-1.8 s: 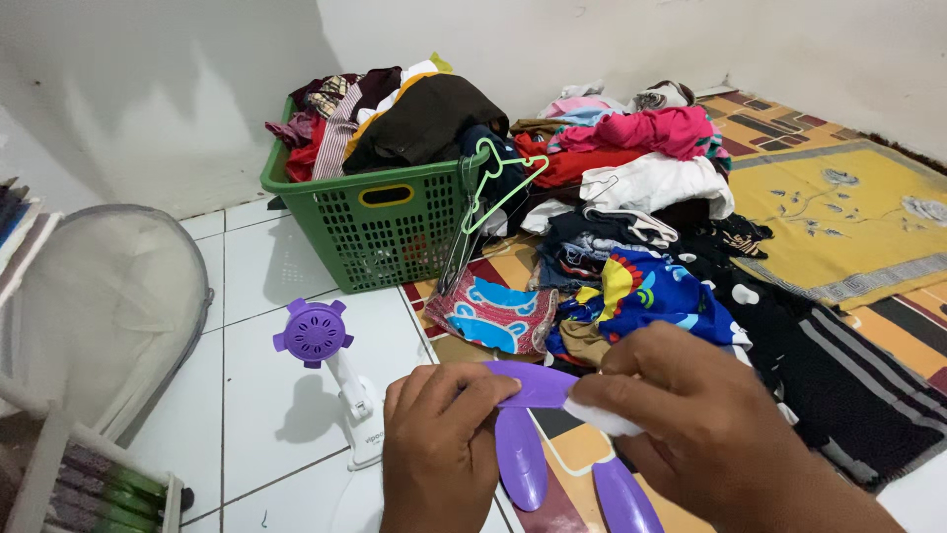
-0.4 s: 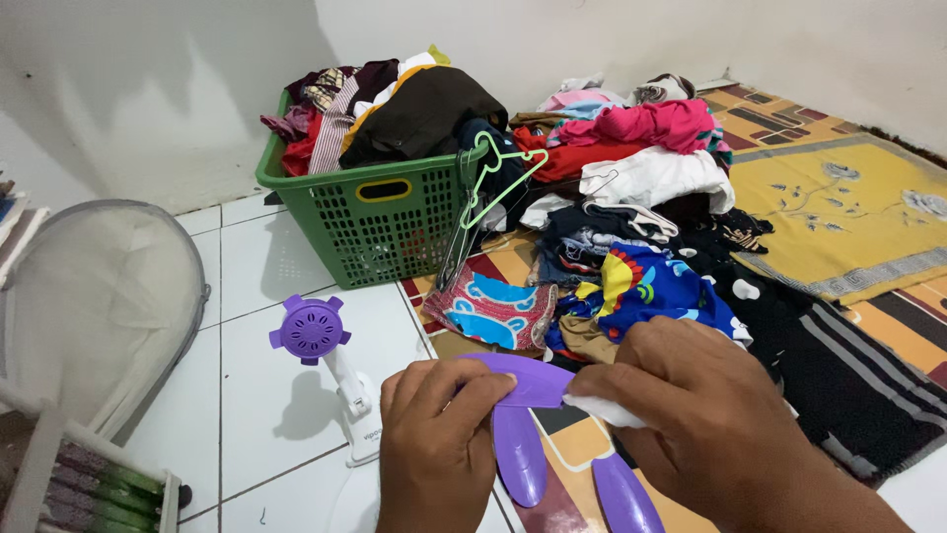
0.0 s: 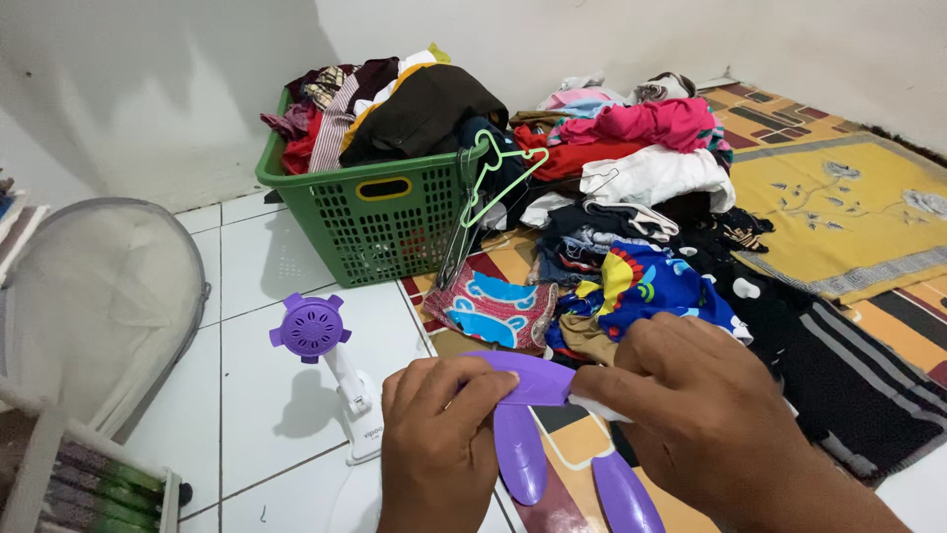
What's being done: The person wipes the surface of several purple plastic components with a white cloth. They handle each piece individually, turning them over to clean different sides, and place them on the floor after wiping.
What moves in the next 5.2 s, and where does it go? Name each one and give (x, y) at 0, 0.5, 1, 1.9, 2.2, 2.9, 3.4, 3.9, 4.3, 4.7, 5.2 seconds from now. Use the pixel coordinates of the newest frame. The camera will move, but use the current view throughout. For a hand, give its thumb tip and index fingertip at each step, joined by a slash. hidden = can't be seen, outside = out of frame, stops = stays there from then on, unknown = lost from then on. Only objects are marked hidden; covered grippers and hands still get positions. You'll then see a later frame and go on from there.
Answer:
white cloth: (598, 409) (601, 416) (596, 419) (586, 418) (622, 368) (553, 385) (506, 353) (566, 376) (577, 412) (620, 391) (546, 352)
purple plastic fan blade: (521, 378) (522, 379) (523, 382) (522, 386) (509, 386) (504, 399) (520, 435) (482, 360) (489, 383) (537, 440) (554, 460)
left hand: (496, 403)/(508, 379) (490, 404)/(506, 381) (489, 407)/(506, 384) (488, 415)/(506, 391) (507, 397)/(506, 392) (526, 401)/(522, 396) (444, 366)/(551, 359) (430, 346)/(489, 332) (442, 356)/(464, 334) (528, 352)/(538, 390) (523, 358)/(562, 358)
right hand: (610, 405)/(579, 388) (597, 420)/(578, 386) (614, 429)/(574, 382) (609, 420)/(564, 384) (627, 380)/(583, 324) (585, 398)/(543, 337) (520, 393)/(511, 326) (515, 478)/(480, 423) (569, 497)/(530, 453) (657, 340)/(643, 341) (548, 379)/(541, 335)

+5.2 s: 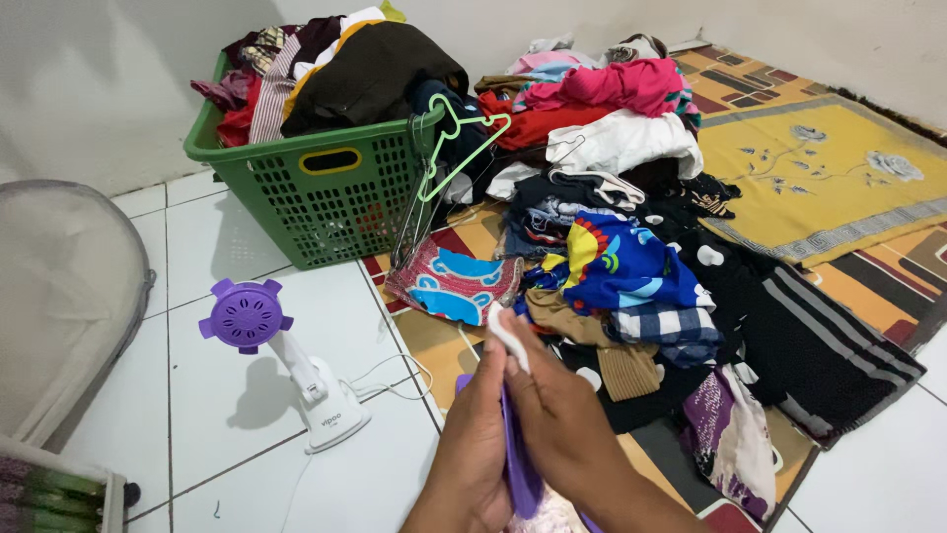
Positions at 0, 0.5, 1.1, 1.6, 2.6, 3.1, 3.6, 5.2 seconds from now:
white cloth: (507, 338) (473, 403) hidden hidden (536, 522) (638, 496) hidden (686, 298)
purple plastic fan blade: (516, 452) (438, 373) (444, 382) (475, 449) (483, 404) stops
purple plastic fan blade: (590, 523) (590, 523) (590, 523) (590, 523) (590, 523) (590, 523) (600, 482) (689, 299)
left hand: (482, 345)/(526, 342) (417, 342)/(472, 346) (439, 360)/(446, 330) (478, 442)/(475, 420) (482, 501)/(462, 444) (469, 478)/(461, 440) outside/(506, 506) (582, 338)/(612, 305)
right hand: (509, 366)/(502, 319) (463, 480)/(463, 414) (500, 526)/(478, 512) (520, 499)/(518, 515) (527, 462)/(539, 477) (611, 430)/(629, 433) (596, 480)/(611, 457) (669, 354)/(661, 274)

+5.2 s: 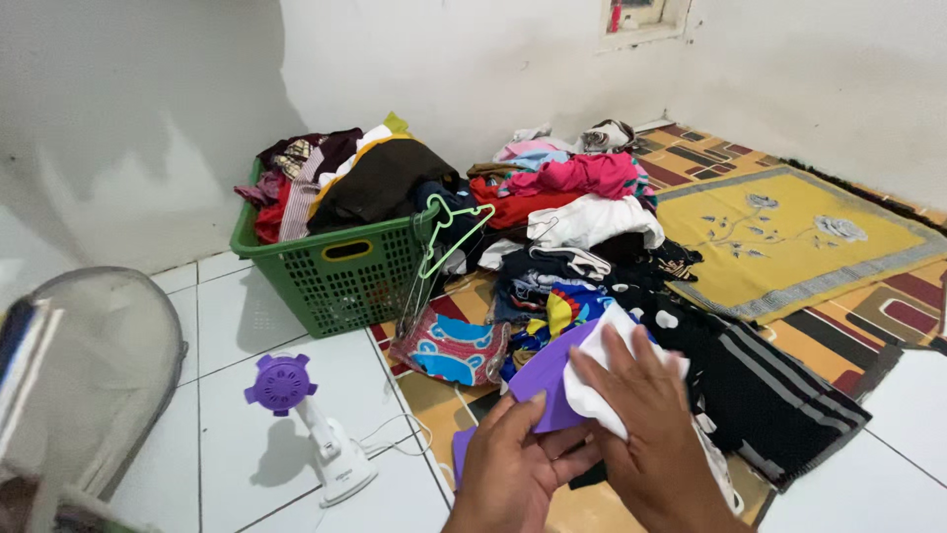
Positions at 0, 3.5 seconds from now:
white cloth: (604, 370) (556, 481)
right hand: (597, 412)/(583, 353) (580, 473)/(589, 464)

